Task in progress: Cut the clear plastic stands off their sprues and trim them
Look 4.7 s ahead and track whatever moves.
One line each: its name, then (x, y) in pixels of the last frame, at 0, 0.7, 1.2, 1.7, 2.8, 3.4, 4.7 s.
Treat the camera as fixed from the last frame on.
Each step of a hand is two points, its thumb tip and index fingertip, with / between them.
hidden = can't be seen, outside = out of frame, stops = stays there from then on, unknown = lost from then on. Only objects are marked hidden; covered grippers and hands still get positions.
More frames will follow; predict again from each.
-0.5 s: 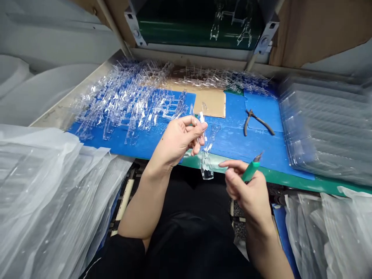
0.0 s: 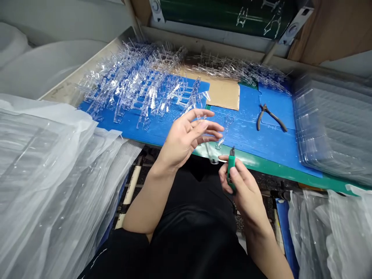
green utility knife: (231, 167) (229, 172) (227, 178) (234, 165) (234, 178) (235, 166) (239, 161)
clear plastic stand: (209, 143) (199, 165) (204, 168) (207, 169) (221, 177) (223, 177) (220, 177)
left hand: (215, 120)/(212, 118) (205, 169)/(205, 168) (210, 170)/(207, 171) (213, 171)/(210, 175) (221, 176)/(222, 186) (223, 177)/(223, 187) (215, 178)/(217, 188)
right hand: (228, 166)/(220, 160) (230, 176)/(222, 167) (228, 180)/(220, 172) (233, 167)/(227, 162) (237, 184)/(227, 165) (237, 173)/(229, 160) (225, 164)/(221, 167)

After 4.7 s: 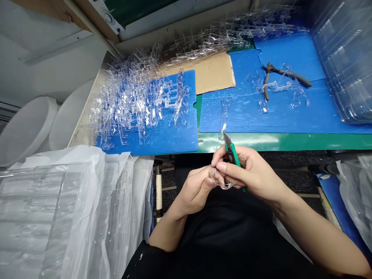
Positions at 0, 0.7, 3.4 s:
green utility knife: (232, 155) (243, 158) (296, 44)
clear plastic stand: (217, 177) (191, 149) hidden
left hand: (213, 180)/(223, 188) (182, 151)/(186, 137) (205, 135)/(203, 135)
right hand: (213, 165)/(215, 166) (225, 157)/(227, 158) (291, 55)/(291, 53)

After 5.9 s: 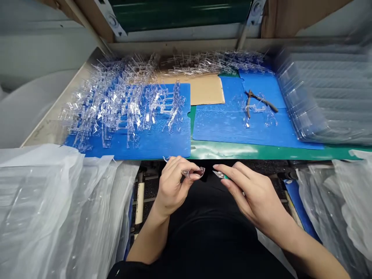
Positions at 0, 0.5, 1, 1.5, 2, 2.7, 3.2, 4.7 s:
green utility knife: (224, 177) (217, 181) (221, 166) (214, 177) (218, 182) (221, 168) (233, 162) (222, 185)
clear plastic stand: (191, 171) (195, 175) (195, 176) (200, 179) (206, 183) (206, 181) (186, 162) (192, 175)
left hand: (199, 173)/(199, 171) (202, 177)/(202, 175) (203, 179)/(204, 178) (196, 182)/(208, 184) (205, 184)/(210, 190) (206, 180)/(213, 187) (180, 158)/(187, 146) (201, 180)/(202, 172)
right hand: (224, 179)/(213, 167) (220, 183)/(212, 170) (223, 168)/(216, 158) (221, 182)/(209, 169) (226, 186)/(210, 172) (227, 176)/(213, 166) (219, 166)/(218, 164) (224, 190)/(216, 181)

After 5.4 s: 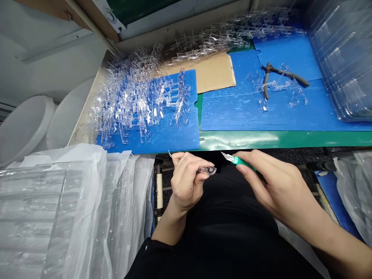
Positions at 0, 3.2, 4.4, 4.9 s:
dark-handled cutting pliers: (276, 75) (276, 75) (276, 75) (266, 76)
left hand: (209, 175)/(210, 167) (296, 190)/(307, 195) unknown

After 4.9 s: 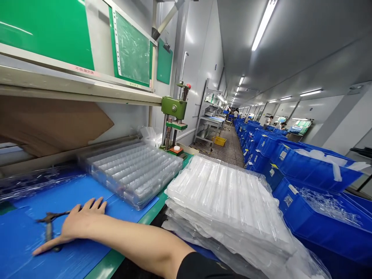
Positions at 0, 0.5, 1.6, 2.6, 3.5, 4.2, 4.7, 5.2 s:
dark-handled cutting pliers: (51, 222) (34, 245) hidden outside outside outside outside outside
right hand: (46, 231)/(77, 208) outside unknown

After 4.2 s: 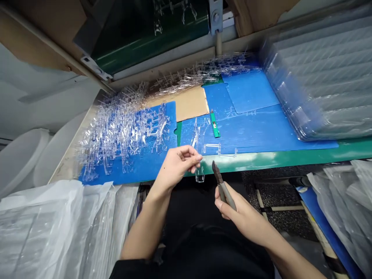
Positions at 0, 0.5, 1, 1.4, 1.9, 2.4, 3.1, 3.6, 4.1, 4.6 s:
green utility knife: (214, 124) (214, 124) (214, 124) (214, 124) (214, 124) (214, 124) (214, 124) (214, 124) (218, 133) (223, 145)
dark-handled cutting pliers: (222, 186) (209, 192) (210, 191) (212, 192) (217, 171) (224, 169) (239, 123) (247, 98) (250, 102) (250, 102)
clear plastic stand: (201, 155) (194, 170) (195, 172) (198, 173) (208, 159) (208, 147) (201, 153) (201, 153) (196, 165) (172, 179)
clear plastic sprue: (219, 150) (213, 166) (214, 167) (217, 169) (225, 150) (216, 136) (148, 114) hidden hidden hidden
left hand: (206, 157)/(197, 161) (197, 173)/(192, 178) (199, 174)/(194, 179) (202, 176)/(197, 180) (215, 156)/(207, 163) (214, 148)/(205, 154) (136, 108)/(148, 108) (171, 130)/(165, 133) (204, 151)/(199, 155) (162, 161)/(161, 151)
right hand: (214, 198)/(217, 203) (201, 206)/(206, 210) (203, 205)/(207, 209) (205, 207)/(208, 211) (208, 185)/(216, 188) (218, 177)/(222, 181) unknown

